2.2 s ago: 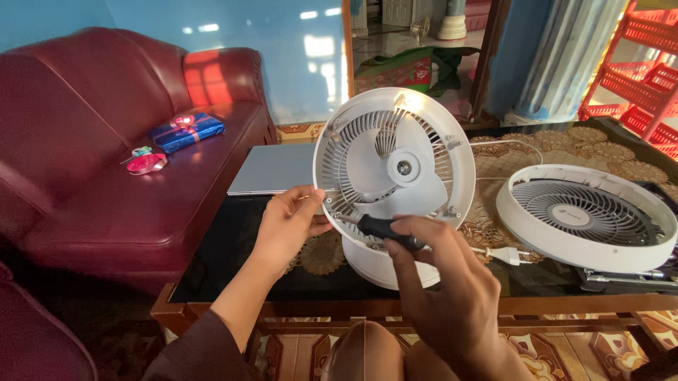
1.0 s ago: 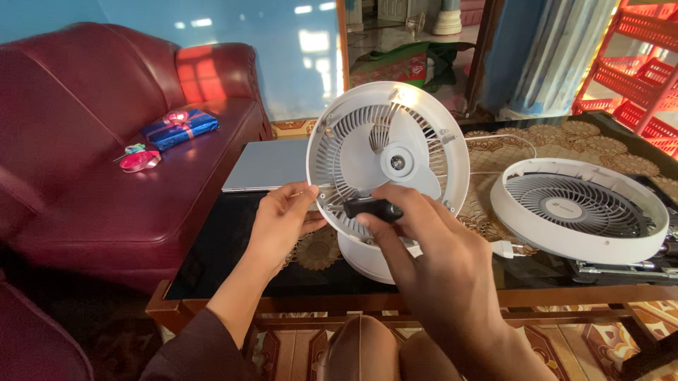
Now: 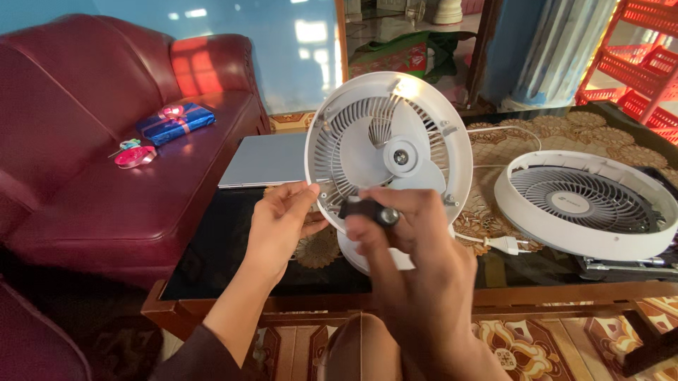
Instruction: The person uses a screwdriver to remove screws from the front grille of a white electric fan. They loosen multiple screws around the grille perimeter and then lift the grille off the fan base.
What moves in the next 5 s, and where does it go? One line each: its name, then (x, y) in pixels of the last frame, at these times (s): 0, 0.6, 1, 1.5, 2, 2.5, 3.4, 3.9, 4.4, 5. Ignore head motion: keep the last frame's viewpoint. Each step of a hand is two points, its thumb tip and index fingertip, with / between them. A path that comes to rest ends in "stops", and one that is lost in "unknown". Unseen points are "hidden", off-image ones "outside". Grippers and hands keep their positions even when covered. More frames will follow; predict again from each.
black-handled screwdriver: (360, 211) (380, 214) (376, 199) (363, 205) (383, 210) (371, 207) (371, 202) (367, 202) (371, 200) (380, 196)
right hand: (357, 222)/(382, 192) (389, 222)/(405, 194) (399, 207)/(389, 170) (368, 211)/(377, 190) (410, 224)/(421, 192) (389, 220)/(396, 193) (395, 214)/(399, 184) (388, 215)/(396, 183) (374, 213)/(395, 190) (404, 207)/(420, 175)

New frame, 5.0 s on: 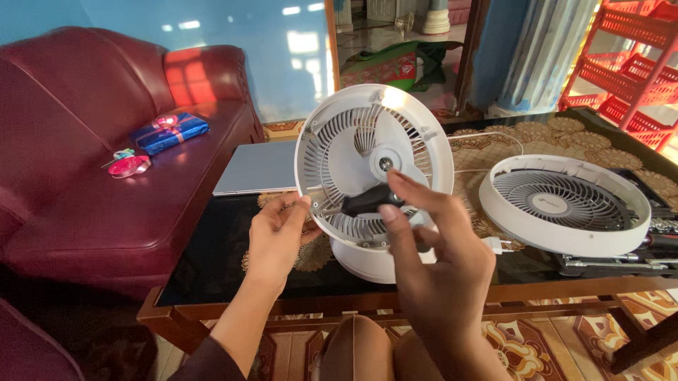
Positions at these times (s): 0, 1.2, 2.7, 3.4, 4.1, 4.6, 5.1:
black-handled screwdriver: (362, 202) (346, 205) (356, 207) (357, 225) (352, 220) (350, 223) (355, 229)
right hand: (384, 212)/(398, 182) (364, 217)/(375, 190) (377, 213)/(370, 183) (349, 224)/(358, 206) (359, 233)/(364, 206) (358, 228)/(365, 227) (361, 247)/(375, 246)

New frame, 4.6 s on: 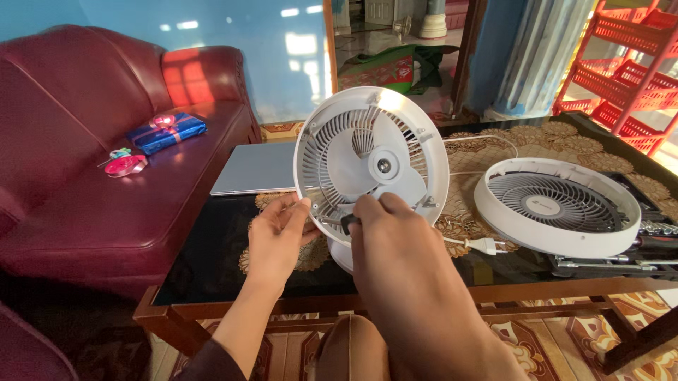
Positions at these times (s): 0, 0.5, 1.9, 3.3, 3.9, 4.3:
black-handled screwdriver: (349, 223) (354, 230) (432, 261) (409, 239) (385, 246) (411, 241)
left hand: (305, 202)/(310, 199) (304, 203)/(308, 198) (345, 238)/(342, 234) (347, 239)/(343, 232) (348, 240)/(342, 236) (352, 238)/(343, 235)
right hand: (357, 228)/(363, 228) (359, 247)/(373, 246) (434, 268)/(435, 251) (413, 240)/(422, 240) (418, 267)/(394, 247) (417, 256)/(408, 239)

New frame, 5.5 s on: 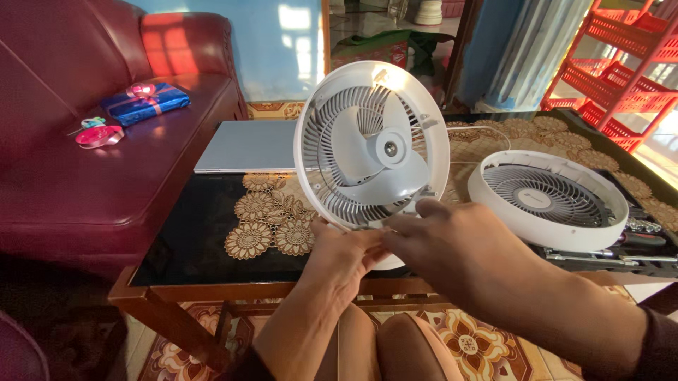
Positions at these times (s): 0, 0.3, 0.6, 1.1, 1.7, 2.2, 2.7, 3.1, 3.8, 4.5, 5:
black-handled screwdriver: (388, 229) (399, 229) (403, 233) (396, 234) (397, 241) (399, 233) (387, 239) (382, 234) (386, 238) (387, 234) (406, 232)
left hand: (387, 224)/(352, 209) (387, 227)/(335, 217) (363, 221)/(338, 214) (347, 210)/(343, 213) (348, 213)/(342, 209) (350, 213)/(344, 213) stops
right hand: (419, 261)/(395, 243) (400, 259)/(410, 241) (406, 233)/(437, 255) (411, 255)/(409, 240) (428, 261)/(420, 249) (404, 232)/(430, 247) (412, 263)/(415, 257) (414, 259)/(409, 245) (416, 271)/(417, 258) (411, 262)/(407, 246) (419, 241)/(422, 236)

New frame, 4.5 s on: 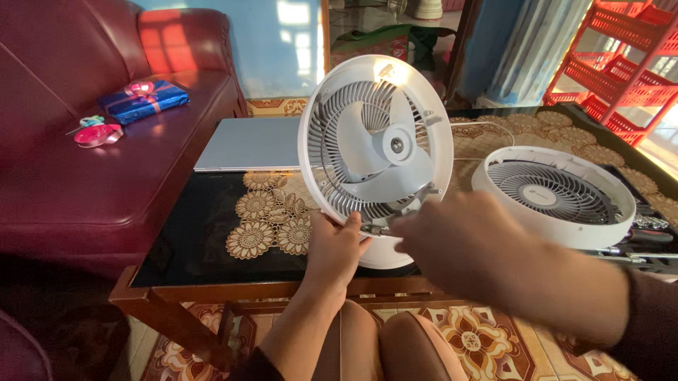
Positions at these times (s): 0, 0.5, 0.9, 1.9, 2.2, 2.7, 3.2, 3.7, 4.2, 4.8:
black-handled screwdriver: (391, 232) (410, 230) (424, 231) (403, 234) (411, 234) (394, 233) (405, 237) (387, 233) (388, 232) (400, 233)
right hand: (417, 261)/(412, 244) (425, 239)/(427, 234) (452, 237)/(435, 218) (422, 254)/(407, 234) (414, 239)/(424, 246) (432, 252)/(395, 228) (413, 251)/(429, 252) (427, 262)/(411, 234) (430, 262)/(410, 232) (440, 262)/(432, 250)

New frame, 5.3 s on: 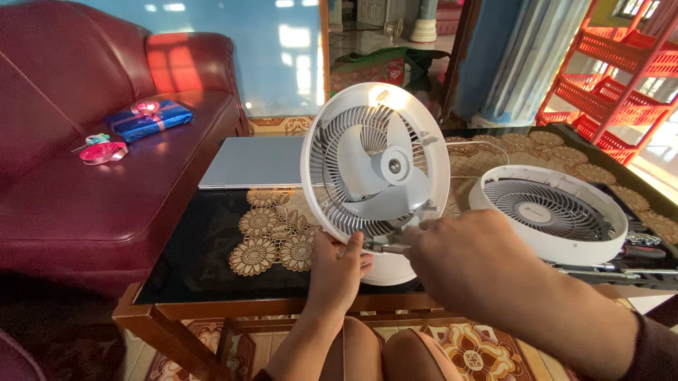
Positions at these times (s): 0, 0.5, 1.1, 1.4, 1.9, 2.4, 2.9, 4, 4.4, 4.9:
black-handled screwdriver: (406, 250) (414, 251) (415, 255) (413, 251) (420, 256) (502, 217) (492, 198) (480, 200) (476, 197) (479, 193)
left hand: (356, 234)/(349, 233) (356, 233)/(347, 232) (356, 233)/(349, 233) (356, 234)/(348, 233) (357, 234)/(347, 232) (356, 228)/(351, 230) (370, 219)/(362, 220) (369, 220)/(365, 216) stops
right hand: (430, 264)/(432, 258) (428, 263)/(422, 248) (431, 265)/(415, 241) (435, 264)/(436, 248) (438, 263)/(414, 237) (499, 233)/(506, 205) (489, 207)/(494, 188) (472, 201)/(483, 195) (476, 200)/(487, 194) (473, 202)/(489, 189)

